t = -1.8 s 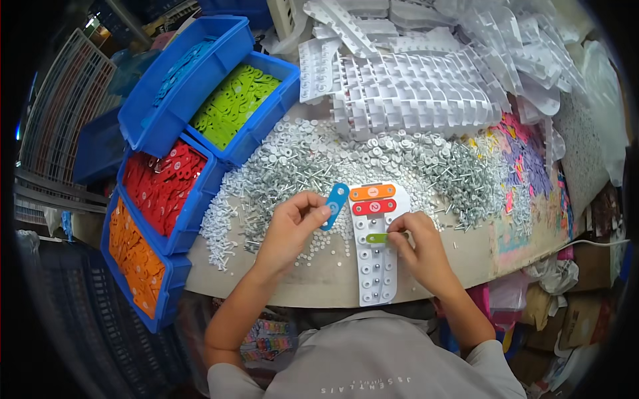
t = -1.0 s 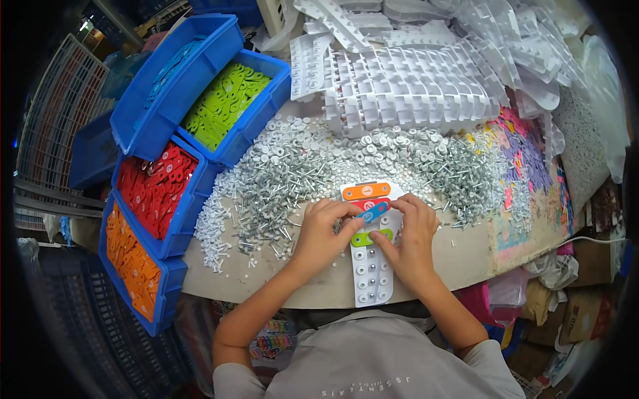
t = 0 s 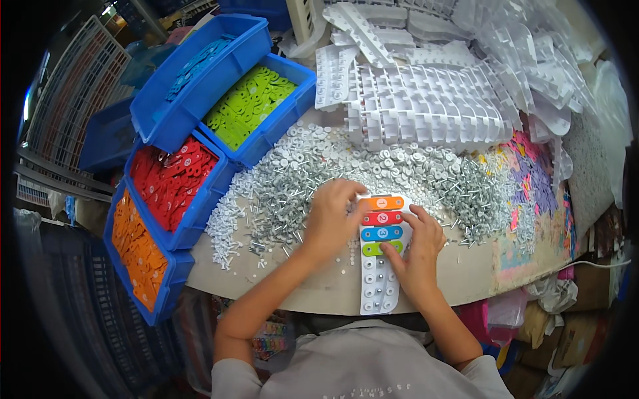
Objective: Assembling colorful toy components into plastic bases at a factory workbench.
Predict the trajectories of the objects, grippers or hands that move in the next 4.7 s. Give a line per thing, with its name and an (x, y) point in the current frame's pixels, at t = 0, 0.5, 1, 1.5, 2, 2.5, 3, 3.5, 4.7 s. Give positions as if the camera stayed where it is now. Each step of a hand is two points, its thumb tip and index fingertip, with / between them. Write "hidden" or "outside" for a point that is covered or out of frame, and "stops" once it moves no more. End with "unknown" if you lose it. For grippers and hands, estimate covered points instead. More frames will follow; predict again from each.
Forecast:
salmon xylophone bar: hidden hidden hidden hidden hidden (303, 200) (311, 236) (322, 246) (383, 265)
yellow xylophone bar: hidden hidden hidden hidden (350, 141) (350, 141) (347, 139) (340, 153) (410, 274)
left hand: (365, 205)/(360, 195) (319, 155)/(323, 158) (320, 159)/(319, 154) (325, 153)/(326, 149) (313, 156)/(309, 154) (307, 199)/(323, 188) (313, 231)/(328, 215) (325, 248)/(330, 244) (372, 262)/(366, 261)
right hand: (387, 248)/(405, 216) (384, 243)/(395, 221) (381, 218)/(378, 202) (351, 159)/(345, 151) (378, 189)/(363, 163) (371, 167)/(365, 157) (355, 160)/(344, 154) (358, 156)/(352, 146) (420, 277)/(422, 272)

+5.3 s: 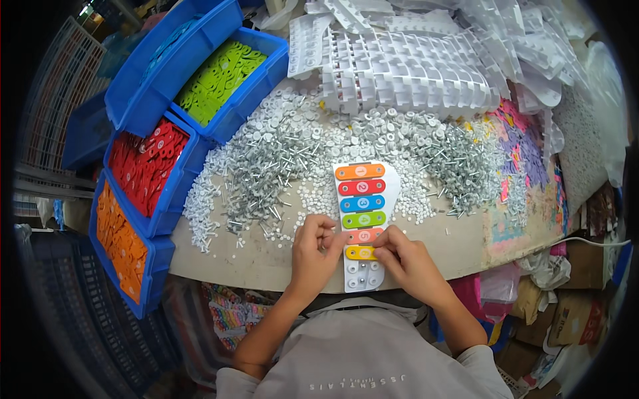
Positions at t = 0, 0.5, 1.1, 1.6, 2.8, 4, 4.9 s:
pink xylophone bar: hidden hidden hidden hidden (366, 288) (363, 259) (363, 259)
left hand: (346, 238)/(332, 231) (342, 254)/(327, 241) (314, 245)/(310, 246) (314, 246)/(311, 247) (361, 295)/(353, 293) (351, 293)/(334, 273) (346, 282)/(331, 262)
right hand: (377, 250)/(380, 247) (376, 250)/(384, 247) (499, 198)/(504, 194) (511, 198)/(512, 197) (373, 289)/(373, 283) (519, 185)/(518, 180) (529, 177)/(532, 178)

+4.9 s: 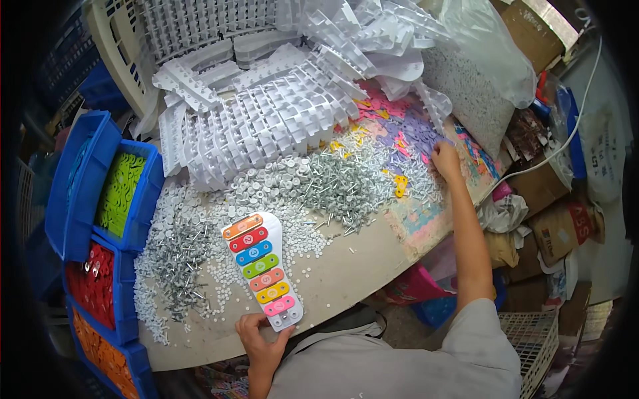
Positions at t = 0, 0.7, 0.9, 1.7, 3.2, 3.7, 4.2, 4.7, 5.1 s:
purple xylophone bar: hidden (288, 323) (286, 337) (284, 320) stops
left hand: (290, 329)/(265, 318) (302, 331)/(297, 333) (298, 340)/(291, 342) (286, 319)/(274, 324) (162, 325)/(161, 323) (219, 264)/(222, 261) (232, 228)/(235, 228) (247, 224)/(239, 231) (248, 223)/(241, 227)
right hand: (431, 150)/(435, 150) (314, 325)/(304, 310) (306, 331)/(300, 321) (305, 309)/(315, 306) (416, 202)/(419, 202) (358, 213)/(358, 213) (265, 212)/(267, 215) (267, 215)/(278, 211) (269, 214)/(281, 210)

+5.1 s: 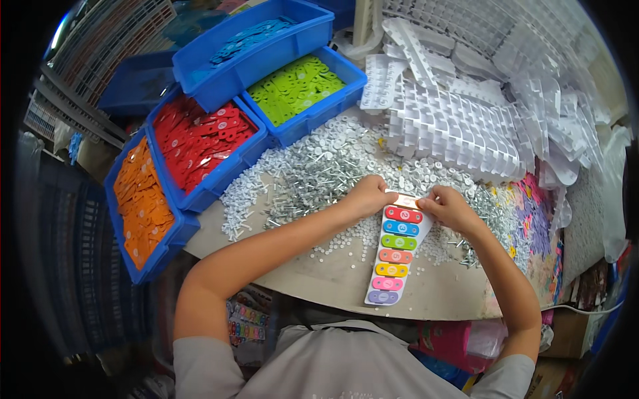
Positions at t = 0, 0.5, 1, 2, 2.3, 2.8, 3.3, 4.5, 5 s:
left hand: (396, 197)/(385, 196) (272, 177)/(272, 172) (259, 187)/(258, 186) (382, 210)/(384, 211) (389, 208)/(389, 209) (393, 209)/(382, 198) (400, 213)/(384, 207) (268, 187)/(265, 187) (267, 189)/(263, 187)
right hand: (419, 204)/(428, 208) (521, 251)/(524, 250) (512, 264)/(513, 264) (432, 223)/(431, 218) (426, 216)/(427, 213) (422, 218)/(429, 215) (417, 215)/(424, 212) (511, 269)/(512, 267) (512, 274)/(513, 273)

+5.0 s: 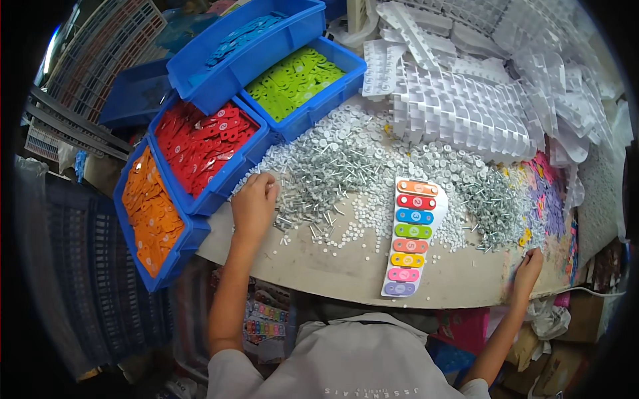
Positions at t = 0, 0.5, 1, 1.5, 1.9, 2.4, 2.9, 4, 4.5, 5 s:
left hand: (273, 186)/(270, 184) (273, 188)/(268, 188) (355, 211)/(355, 211) (396, 213)/(399, 212) (399, 214)/(396, 205) (405, 215)/(396, 194) (343, 189)/(339, 185) (333, 219)/(329, 219) (356, 240)/(358, 235) (390, 220)/(393, 220)
right hand: (528, 257)/(529, 256) (524, 237)/(525, 235) (433, 221)/(431, 222) (429, 218)/(429, 219) (427, 217)/(445, 201) (427, 215)/(436, 198) (500, 217)/(505, 204) (518, 248)/(519, 246) (521, 256)/(523, 254) (442, 232)/(447, 225)

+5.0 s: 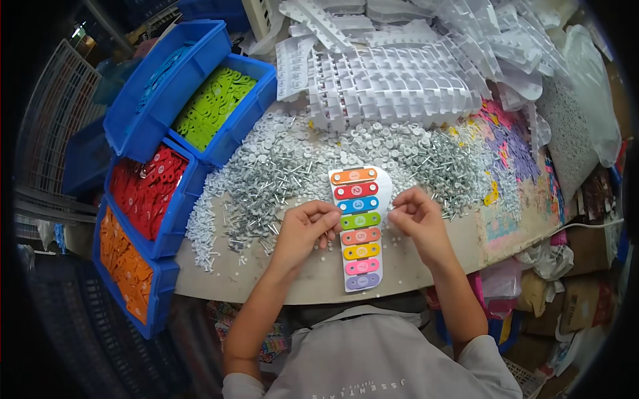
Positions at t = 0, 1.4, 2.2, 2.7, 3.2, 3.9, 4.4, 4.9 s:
left hand: (335, 215)/(340, 214) (322, 212)/(311, 206) (230, 200)/(229, 201) (336, 249)/(336, 250) (334, 238)/(340, 235) (349, 235)/(339, 222) (355, 238)/(342, 221) (328, 248)/(320, 229)
right hand: (394, 212)/(398, 204) (468, 193)/(473, 190) (498, 203)/(501, 201) (497, 197)/(498, 201) (461, 209)/(461, 209) (381, 233)/(387, 229) (371, 234)/(380, 244) (450, 208)/(448, 209)

